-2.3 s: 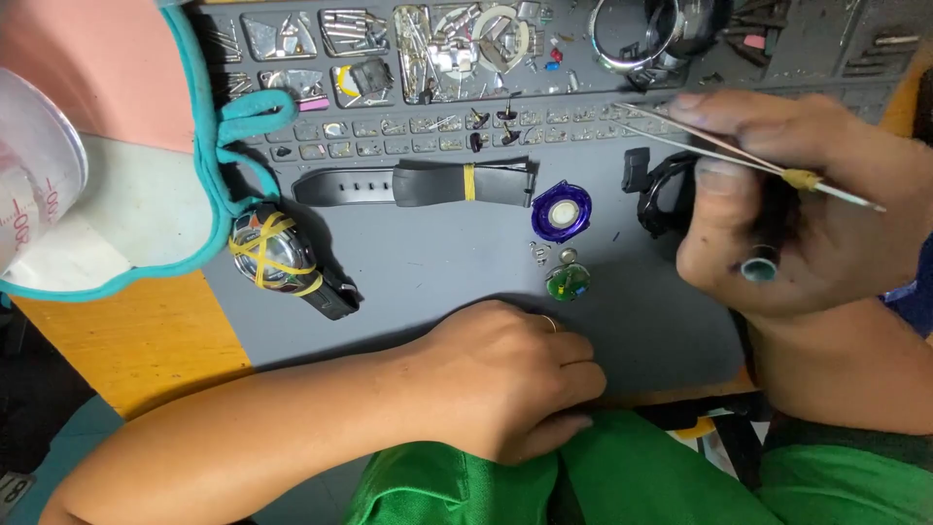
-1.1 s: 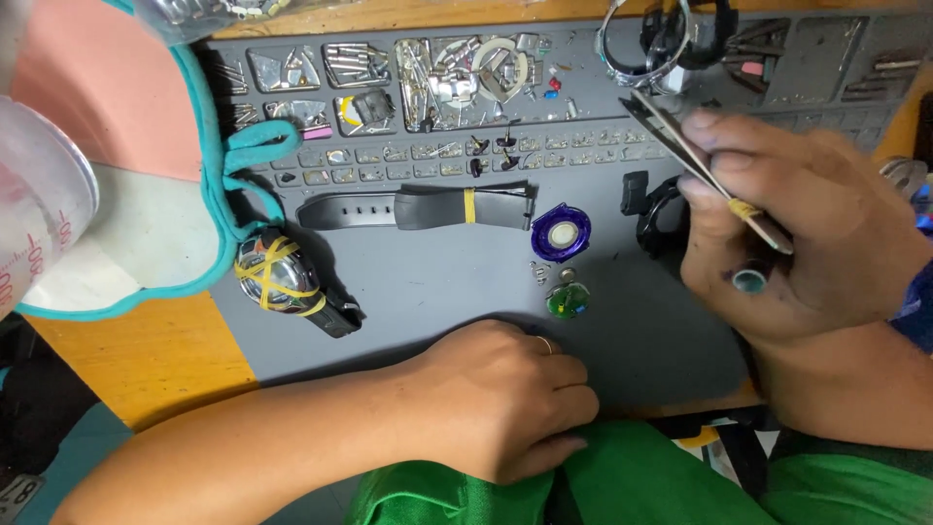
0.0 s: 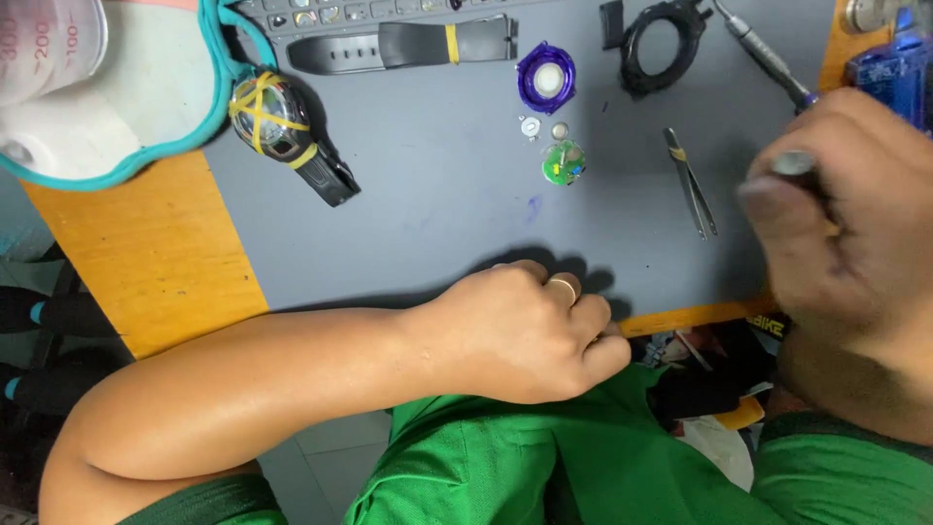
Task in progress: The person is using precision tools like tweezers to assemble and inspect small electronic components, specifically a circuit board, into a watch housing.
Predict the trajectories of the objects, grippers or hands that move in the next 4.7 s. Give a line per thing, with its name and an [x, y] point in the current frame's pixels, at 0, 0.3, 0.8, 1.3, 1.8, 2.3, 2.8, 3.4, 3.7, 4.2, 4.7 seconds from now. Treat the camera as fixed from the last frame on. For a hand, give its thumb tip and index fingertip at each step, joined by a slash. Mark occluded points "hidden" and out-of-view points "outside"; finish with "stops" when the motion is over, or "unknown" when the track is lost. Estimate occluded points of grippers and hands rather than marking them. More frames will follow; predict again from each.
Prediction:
black precision screwdriver: [806, 178] [801, 154] [757, 164] [751, 174] [747, 175] [741, 204] [724, 176] [750, 178] [736, 175] [746, 168] [740, 174]
round green circuit board: [564, 163] [564, 163] [579, 151] [577, 152] [579, 151] [579, 152] [580, 151] [579, 154] stops
left hand: [575, 324]/[569, 345] [568, 257]/[590, 218] [578, 214]/[579, 157] [578, 215]/[578, 159] [570, 208]/[580, 157] [561, 208]/[579, 161] [579, 207]/[580, 157] [596, 206]/[581, 163] [594, 197]/[571, 179] [573, 177]/[561, 186] [574, 174]/[560, 192]
right hand: [743, 174]/[765, 189] [865, 176]/[782, 123] [764, 179]/[732, 150] [720, 183]/[728, 160] [739, 161]/[728, 160] [672, 245]/[728, 181] [674, 178]/[763, 117] [711, 214]/[733, 115] [699, 192]/[789, 91] [726, 179]/[798, 106] [719, 222]/[737, 124]

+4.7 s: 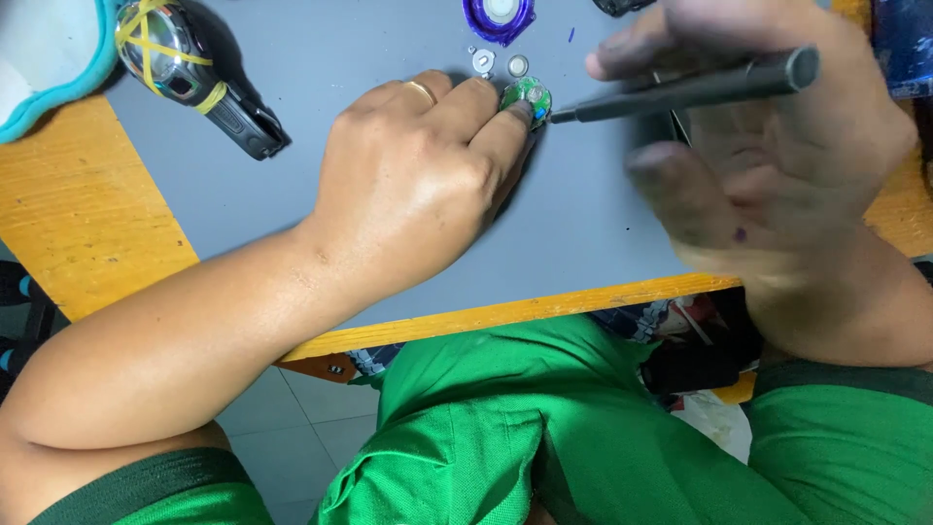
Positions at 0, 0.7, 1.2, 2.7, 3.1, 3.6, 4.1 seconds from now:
metal tweezers with yellow band: [676, 125] [676, 125] [676, 125] [676, 125] [648, 91] [655, 101] [619, 135]
black precision screwdriver: [685, 92] [678, 126] [680, 121] [719, 112] [719, 96] [677, 119] [629, 159]
round green circuit board: [528, 101] [529, 102] [528, 102] [521, 115] [524, 120] stops
left hand: [510, 112]/[497, 136] [512, 109]/[484, 145] [517, 112]/[481, 148] [516, 141]/[497, 92] [524, 146]/[483, 115] [532, 145]/[494, 113] [530, 146]/[487, 123]
right hand: [657, 157]/[685, 23] [605, 157]/[651, 89] [610, 150]/[712, 1] [647, 165]/[711, 111] [643, 116]/[657, 75] [586, 106]/[630, 91] [561, 130]/[583, 120]

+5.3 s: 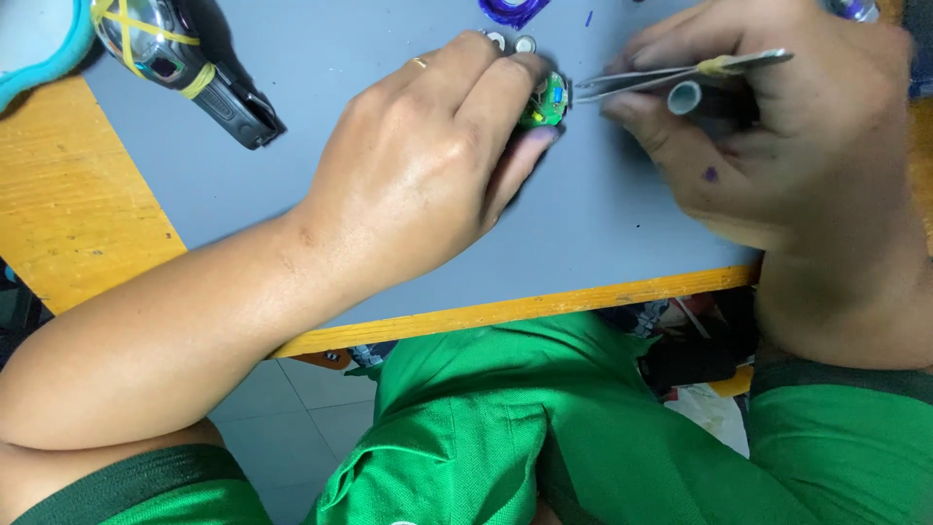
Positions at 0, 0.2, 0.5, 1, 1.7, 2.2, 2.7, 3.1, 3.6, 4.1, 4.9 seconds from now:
metal tweezers with yellow band: [682, 74] [664, 84] [639, 95] [626, 90] stops
black precision screwdriver: [707, 99] [686, 104] [659, 111] [671, 109] [771, 78] [744, 90] [729, 101] [737, 116] [726, 117] [723, 112] [718, 120]
left hand: [546, 127]/[529, 78] [551, 126]/[533, 80] [543, 127]/[526, 84] [538, 142]/[534, 78] [528, 143]/[509, 105] [522, 136]/[504, 104] [521, 142]/[502, 104] [520, 147]/[505, 103] [525, 143]/[513, 92] stops
right hand: [607, 80]/[647, 60] [602, 96]/[641, 66] [587, 111]/[618, 81] [631, 139]/[658, 65] [899, 19]/[767, 41] [897, 96]/[759, 51] [861, 106]/[742, 59] [858, 121]/[742, 77] [797, 133]/[723, 85] [798, 125]/[713, 80] [801, 136]/[714, 85]

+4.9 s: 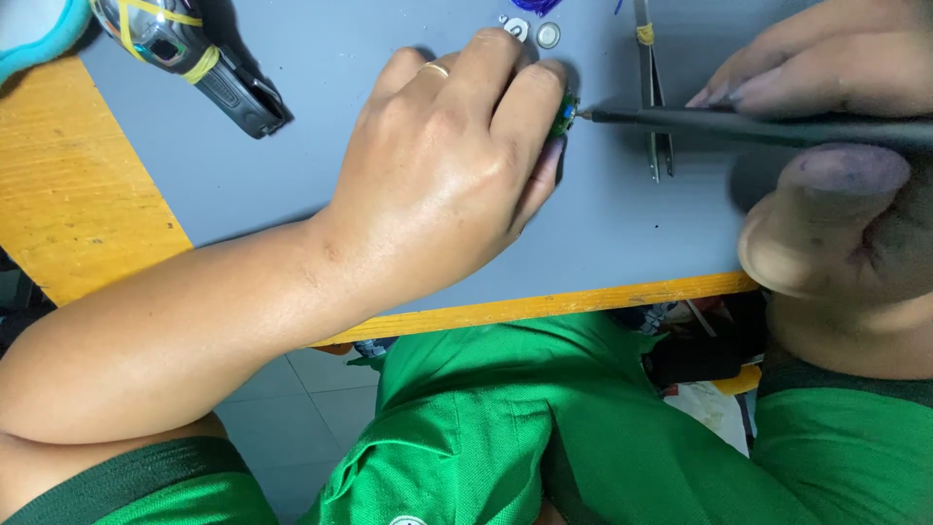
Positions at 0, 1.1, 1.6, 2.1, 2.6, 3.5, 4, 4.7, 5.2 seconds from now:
black precision screwdriver: [761, 127] [757, 146] [768, 153] [769, 148] [772, 147] [777, 104] [804, 121] [720, 87] [708, 92]
round green circuit board: [564, 115] [567, 114] [571, 115] [570, 113] [570, 113] [570, 111] [567, 112] [604, 109] [596, 118]
left hand: [541, 137]/[541, 83] [543, 127]/[545, 76] [541, 127]/[550, 81] [543, 125]/[547, 80] [542, 131]/[547, 87] [545, 128]/[541, 94] [548, 130]/[537, 89] [590, 119]/[574, 111] [591, 129]/[579, 118]
right hand: [862, 151]/[756, 86] [704, 173]/[775, 92] [685, 174]/[756, 94] [686, 153]/[760, 94] [691, 153]/[724, 93] [786, 102]/[754, 75] [926, 32]/[824, 72] [628, 135]/[651, 15] [612, 127]/[649, 18]

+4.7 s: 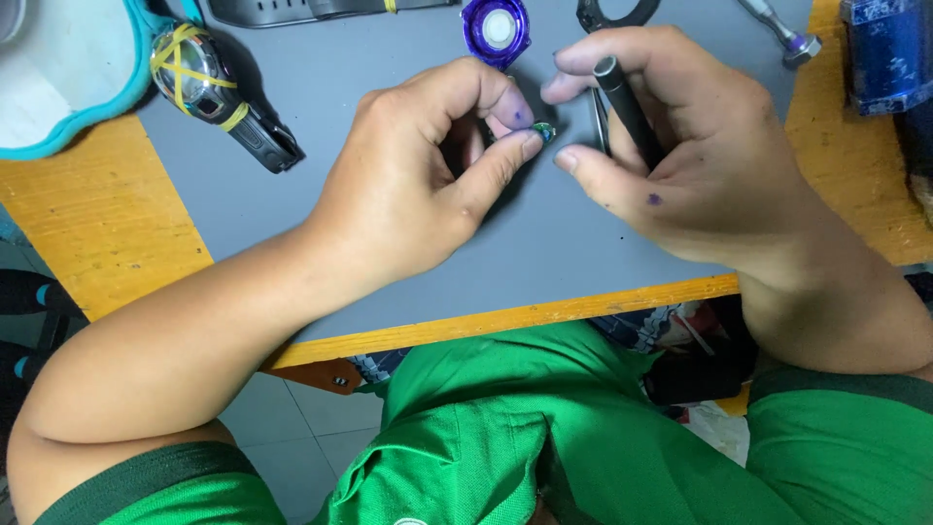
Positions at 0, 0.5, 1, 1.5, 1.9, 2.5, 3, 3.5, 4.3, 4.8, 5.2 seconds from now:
metal tweezers with yellow band: [601, 120] [601, 120] [601, 120] [622, 107] [637, 147] [639, 149] [646, 149] [645, 157] hidden hidden hidden
black precision screwdriver: [631, 114] [623, 118] [650, 140] [668, 99] [675, 157] [665, 166] [673, 166] [668, 178] hidden hidden hidden
round green circuit board: [541, 133] [539, 140] [525, 101] [522, 94] [534, 115] [531, 117] [533, 117] [529, 119] hidden hidden [518, 116]
left hand: [533, 141]/[517, 135] [533, 148]/[521, 139] [516, 106]/[495, 105] [512, 98]/[492, 97] [527, 122]/[507, 118] [522, 124]/[502, 120] [524, 125]/[505, 121] [519, 125]/[501, 126] [493, 148]/[491, 127] [469, 155]/[467, 136] [505, 114]/[497, 82]
right hand: [570, 155]/[572, 65] [558, 149]/[569, 67] [612, 163]/[615, 127] [643, 139]/[644, 55] [614, 163]/[615, 144] [622, 148]/[610, 142] [622, 136]/[613, 140] [641, 161]/[606, 144] unknown

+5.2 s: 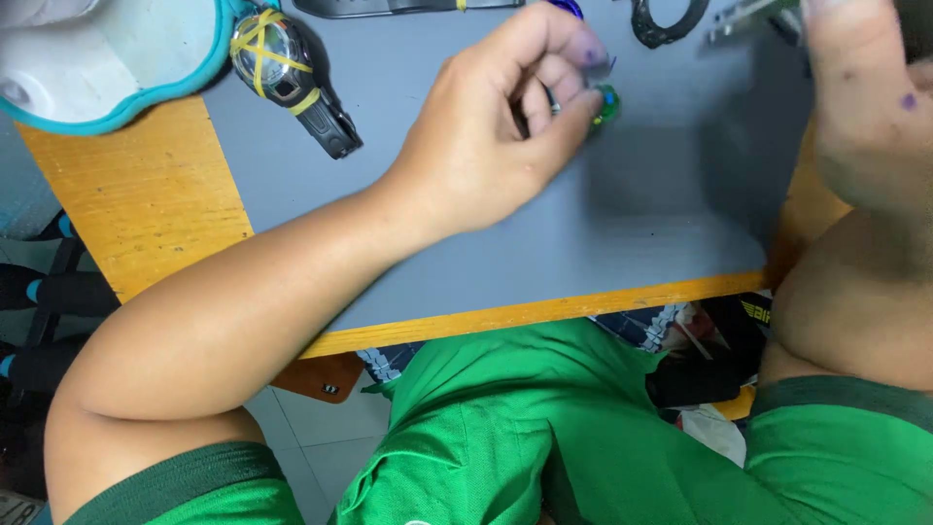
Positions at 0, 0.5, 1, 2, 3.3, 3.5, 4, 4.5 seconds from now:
metal tweezers with yellow band: hidden [660, 89] [673, 120] stops
black precision screwdriver: hidden [724, 100] [723, 207] [732, 71] [645, 132] [632, 140] [593, 151] [710, 66]
round green circuit board: [604, 105] [620, 104] [633, 163] [590, 123] [583, 172] [559, 138] [538, 146] [590, 197]
white-framed watch display module: [553, 137] [553, 137] [553, 137] [553, 137] [553, 137] [569, 129] [566, 137] [625, 103]
left hand: [589, 104]/[590, 73] [590, 103]/[620, 78] [611, 189]/[625, 116] [602, 166]/[575, 93] [585, 197]/[569, 154] [565, 168]/[547, 118] [547, 165]/[518, 136] [587, 213]/[590, 169]

